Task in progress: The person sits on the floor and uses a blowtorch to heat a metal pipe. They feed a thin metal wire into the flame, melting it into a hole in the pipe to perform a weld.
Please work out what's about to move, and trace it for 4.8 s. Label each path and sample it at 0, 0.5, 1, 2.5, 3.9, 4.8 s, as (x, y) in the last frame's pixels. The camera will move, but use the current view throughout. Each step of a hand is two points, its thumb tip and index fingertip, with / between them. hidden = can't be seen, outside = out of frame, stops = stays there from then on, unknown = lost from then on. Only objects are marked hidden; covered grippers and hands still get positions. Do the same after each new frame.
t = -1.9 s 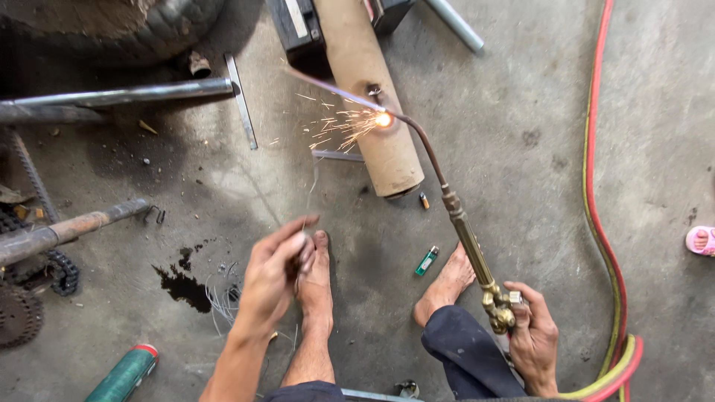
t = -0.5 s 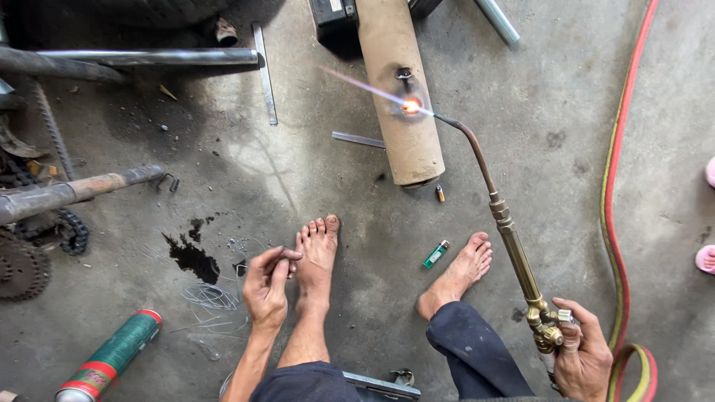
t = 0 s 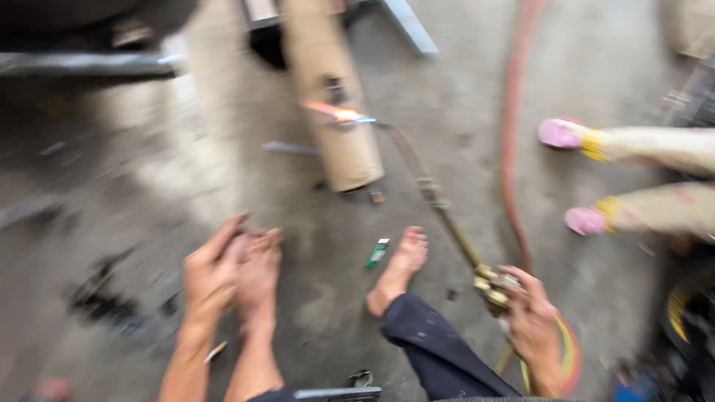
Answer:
brass gas welding torch: (452, 229) (443, 229) (419, 228) (400, 216) stops
right hand: (516, 293)/(507, 274) (509, 296)/(502, 278) (472, 285)/(470, 267) (448, 270)/(451, 253) stops

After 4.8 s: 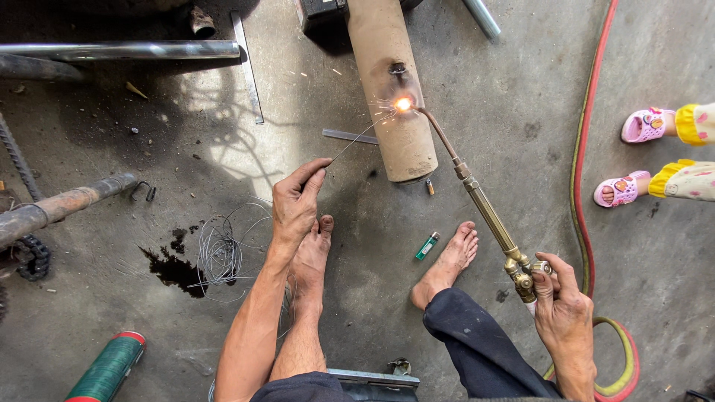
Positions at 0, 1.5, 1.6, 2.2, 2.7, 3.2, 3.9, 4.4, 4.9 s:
left hand: (322, 173)/(330, 162) (327, 169)/(336, 159) (328, 166)/(338, 157) (331, 169)/(340, 158) (331, 167)/(337, 157) (331, 165)/(336, 155) stops

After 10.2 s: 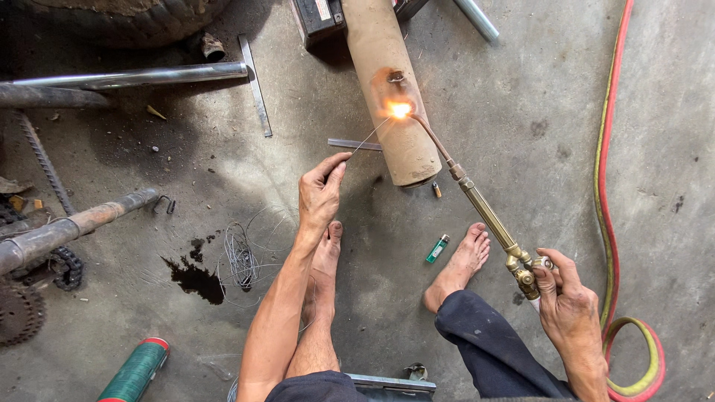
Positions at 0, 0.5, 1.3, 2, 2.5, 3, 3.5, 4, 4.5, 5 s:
brass gas welding torch: (483, 209) (482, 208) (482, 208) (482, 209) (481, 208) (481, 208) (482, 208) (482, 206) (482, 206) (543, 233)
thin metal filler wire: (353, 153) (353, 153) (355, 151) (357, 150) (356, 150) (358, 150) (358, 148) (362, 145) (364, 145) (332, 174)
left hand: (343, 165)/(349, 155) (344, 164)/(350, 154) (345, 163)/(352, 154) (347, 162)/(353, 152) (347, 162)/(354, 152) (347, 162)/(354, 152) (349, 160)/(356, 150) (351, 158)/(358, 147) (355, 157)/(361, 146) (323, 202)/(329, 179)
right hand: (537, 270)/(542, 253) (536, 270)/(540, 252) (536, 269)/(540, 252) (535, 269)/(540, 251) (535, 269)/(540, 251) (535, 269)/(539, 251) (535, 268)/(539, 251) (536, 268)/(540, 251) (536, 268)/(541, 251) (597, 294)/(583, 280)

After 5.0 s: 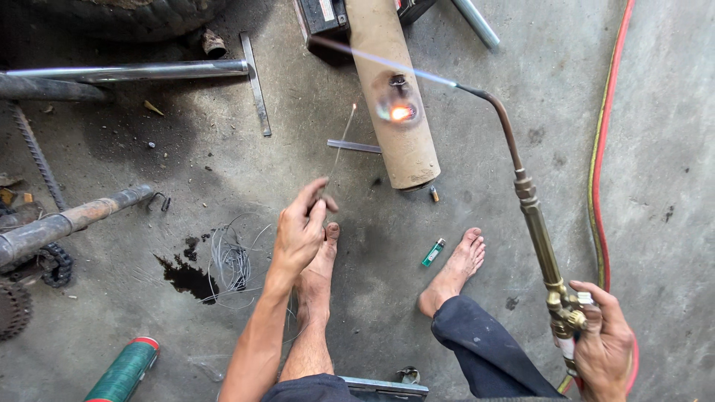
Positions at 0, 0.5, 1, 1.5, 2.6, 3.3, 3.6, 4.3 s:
brass gas welding torch: (540, 240) (594, 245) (564, 212) (534, 201) (520, 199) stops
thin metal filler wire: (332, 175) (308, 168) (316, 186) (314, 169) (323, 166) stops
left hand: (322, 203)/(329, 180) (299, 197)/(302, 173) (306, 212)/(310, 190) (305, 187)/(308, 171) (312, 178)/(319, 167) stops
right hand: (591, 302)/(578, 287) (685, 335)/(676, 313) (671, 284)/(667, 259) (625, 262)/(623, 235) (606, 256)/(607, 231) stops

